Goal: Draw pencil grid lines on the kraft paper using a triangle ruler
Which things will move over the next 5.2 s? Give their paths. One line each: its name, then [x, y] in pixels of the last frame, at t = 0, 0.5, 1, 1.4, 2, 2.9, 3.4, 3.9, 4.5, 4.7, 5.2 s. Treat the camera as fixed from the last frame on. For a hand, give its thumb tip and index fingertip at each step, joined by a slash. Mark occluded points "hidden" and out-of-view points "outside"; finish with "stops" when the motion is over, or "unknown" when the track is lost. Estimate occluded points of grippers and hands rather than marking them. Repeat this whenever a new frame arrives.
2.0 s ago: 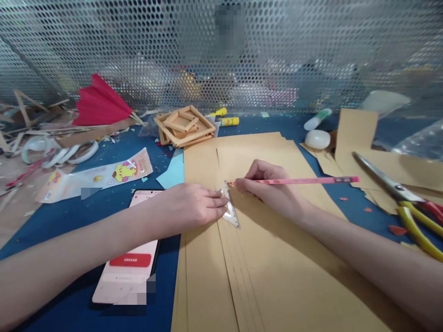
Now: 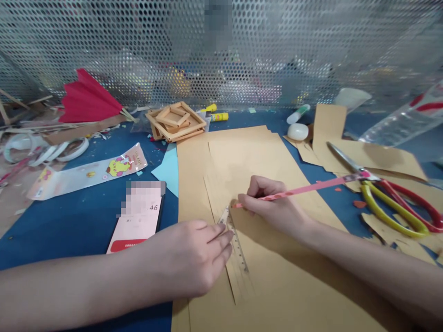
pink pencil: [293, 192] [302, 192] [306, 192] [308, 191] [308, 191] [298, 188] [282, 194] [345, 221] [345, 235] [348, 236] [351, 237]
clear triangle ruler: [230, 240] [234, 238] [236, 237] [237, 236] [236, 237] [236, 239] [236, 240] [240, 269] [245, 276] [248, 276] [249, 276]
left hand: [222, 255]/[234, 246] [225, 254]/[236, 247] [225, 253]/[238, 247] [224, 252]/[238, 247] [225, 251]/[238, 246] [223, 250]/[237, 248] [221, 250]/[236, 249] [227, 295]/[243, 280] [234, 305]/[248, 289] [236, 309]/[250, 292] [239, 311]/[252, 291]
right hand: [241, 198]/[258, 203] [242, 199]/[260, 203] [243, 199]/[260, 203] [243, 199]/[259, 204] [243, 199]/[259, 204] [247, 212]/[265, 213] [248, 229]/[265, 225] [255, 222]/[278, 231] [255, 233]/[277, 243] stops

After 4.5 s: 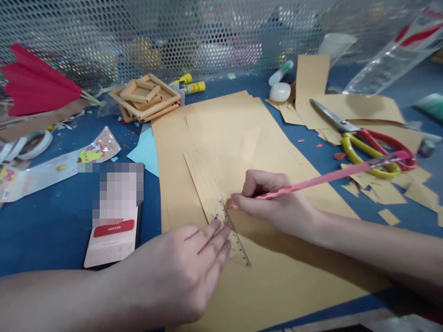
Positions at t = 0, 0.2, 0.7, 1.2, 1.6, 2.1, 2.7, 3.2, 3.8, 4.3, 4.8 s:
pink pencil: [317, 181] [320, 181] [322, 181] [314, 177] [294, 182] [285, 186] [418, 97] [345, 123] [313, 130] [311, 135] [309, 134]
clear triangle ruler: [228, 236] [230, 236] [231, 236] [231, 235] [231, 236] [230, 235] [230, 264] [221, 253] [211, 243] [203, 251] [204, 229]
kraft paper sheet with pencil lines: [248, 185] [248, 185] [248, 185] [248, 185] [248, 185] [248, 185] [240, 166] [237, 174] [244, 163] [228, 157] [224, 164]
left hand: [216, 261]/[231, 247] [218, 264]/[233, 249] [221, 265]/[235, 248] [221, 265]/[235, 247] [219, 264]/[233, 248] [215, 262]/[233, 247] [217, 285]/[233, 272] [201, 264]/[218, 253] [208, 256]/[215, 243] [192, 256]/[213, 236] [207, 246]/[213, 231]
right hand: [236, 197]/[256, 202] [236, 198]/[256, 202] [238, 198]/[257, 202] [241, 211]/[263, 210] [247, 234]/[268, 223] [247, 225]/[269, 216] [353, 68]/[303, 100] [308, 109]/[294, 110] [289, 134]/[282, 129] [283, 148]/[277, 146] [298, 125]/[290, 129]

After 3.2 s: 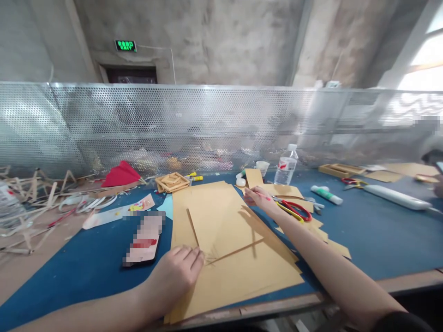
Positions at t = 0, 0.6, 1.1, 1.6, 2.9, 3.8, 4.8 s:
pink pencil: [263, 196] [252, 198] [250, 200] [249, 199] [249, 207] [249, 209] [250, 215]
clear triangle ruler: [206, 255] [201, 251] [197, 251] [198, 245] hidden [200, 246] [208, 255]
kraft paper sheet with pencil lines: [223, 227] [226, 219] [216, 213] [214, 218] [219, 229] [222, 234] [225, 243]
left hand: [194, 261]/[205, 255] [199, 262]/[204, 252] [191, 254]/[203, 242] [199, 260]/[203, 247] unknown
right hand: [246, 189]/[243, 190] [242, 199]/[240, 198] [239, 205]/[239, 206] [242, 195]/[242, 197] [236, 205]/[242, 209] [238, 206]/[236, 204] [238, 216]/[236, 215]

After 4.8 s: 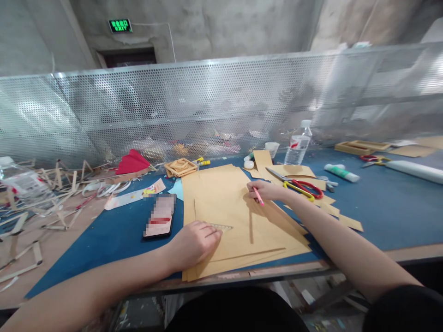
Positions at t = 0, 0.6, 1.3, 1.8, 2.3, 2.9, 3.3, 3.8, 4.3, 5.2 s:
pink pencil: [258, 195] [261, 197] hidden hidden [227, 160] [218, 179] [220, 179] [220, 178] [220, 177] [221, 175]
clear triangle ruler: [217, 230] [218, 229] [213, 211] stops
kraft paper sheet with pencil lines: [233, 221] [238, 230] hidden hidden [240, 220] stops
left hand: [219, 246]/[223, 237] [219, 245]/[223, 236] [215, 225]/[221, 212] [220, 222]/[223, 209] [220, 221]/[222, 209] [218, 218]/[221, 208] [219, 218]/[221, 207] [219, 220]/[222, 208] stops
right hand: [245, 196]/[244, 195] [249, 199]/[256, 200] unknown

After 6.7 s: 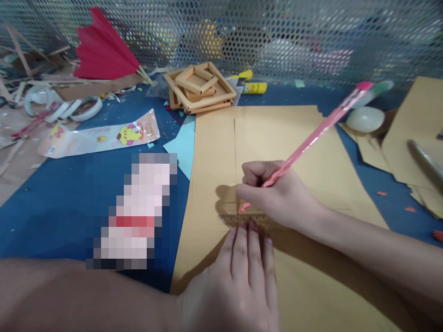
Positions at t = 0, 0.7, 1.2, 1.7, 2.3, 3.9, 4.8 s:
pink pencil: [305, 148] [305, 147] [301, 143] [300, 141] [298, 143] [355, 224] [343, 224]
clear triangle ruler: [246, 224] [247, 224] [248, 224] [247, 224] [247, 224] [280, 272] [280, 272]
kraft paper sheet with pencil lines: [299, 266] [299, 266] [299, 266] [299, 266] [299, 266] [330, 290] [320, 278]
right hand: [244, 191]/[266, 190] [244, 191]/[266, 191] [249, 188]/[274, 184] [248, 188]/[272, 186] [247, 189]/[270, 188] [267, 204]/[266, 218] [286, 195]/[281, 207]

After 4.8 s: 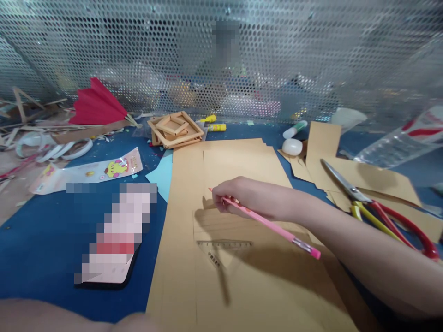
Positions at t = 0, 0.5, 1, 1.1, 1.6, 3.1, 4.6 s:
pink pencil: [264, 221] [258, 209] [262, 207] [263, 208] [264, 208] [260, 207] [268, 222]
clear triangle ruler: [224, 253] [219, 233] [221, 260] [220, 262] [221, 266] [220, 269] [216, 269]
kraft paper sheet with pencil lines: [263, 267] [260, 253] [261, 257] stops
right hand: [233, 206]/[229, 215] [232, 195]/[228, 201] [230, 196]/[226, 201] [230, 196]/[225, 201] [230, 197]/[223, 204] [223, 200]/[221, 200] [205, 244]/[223, 245]

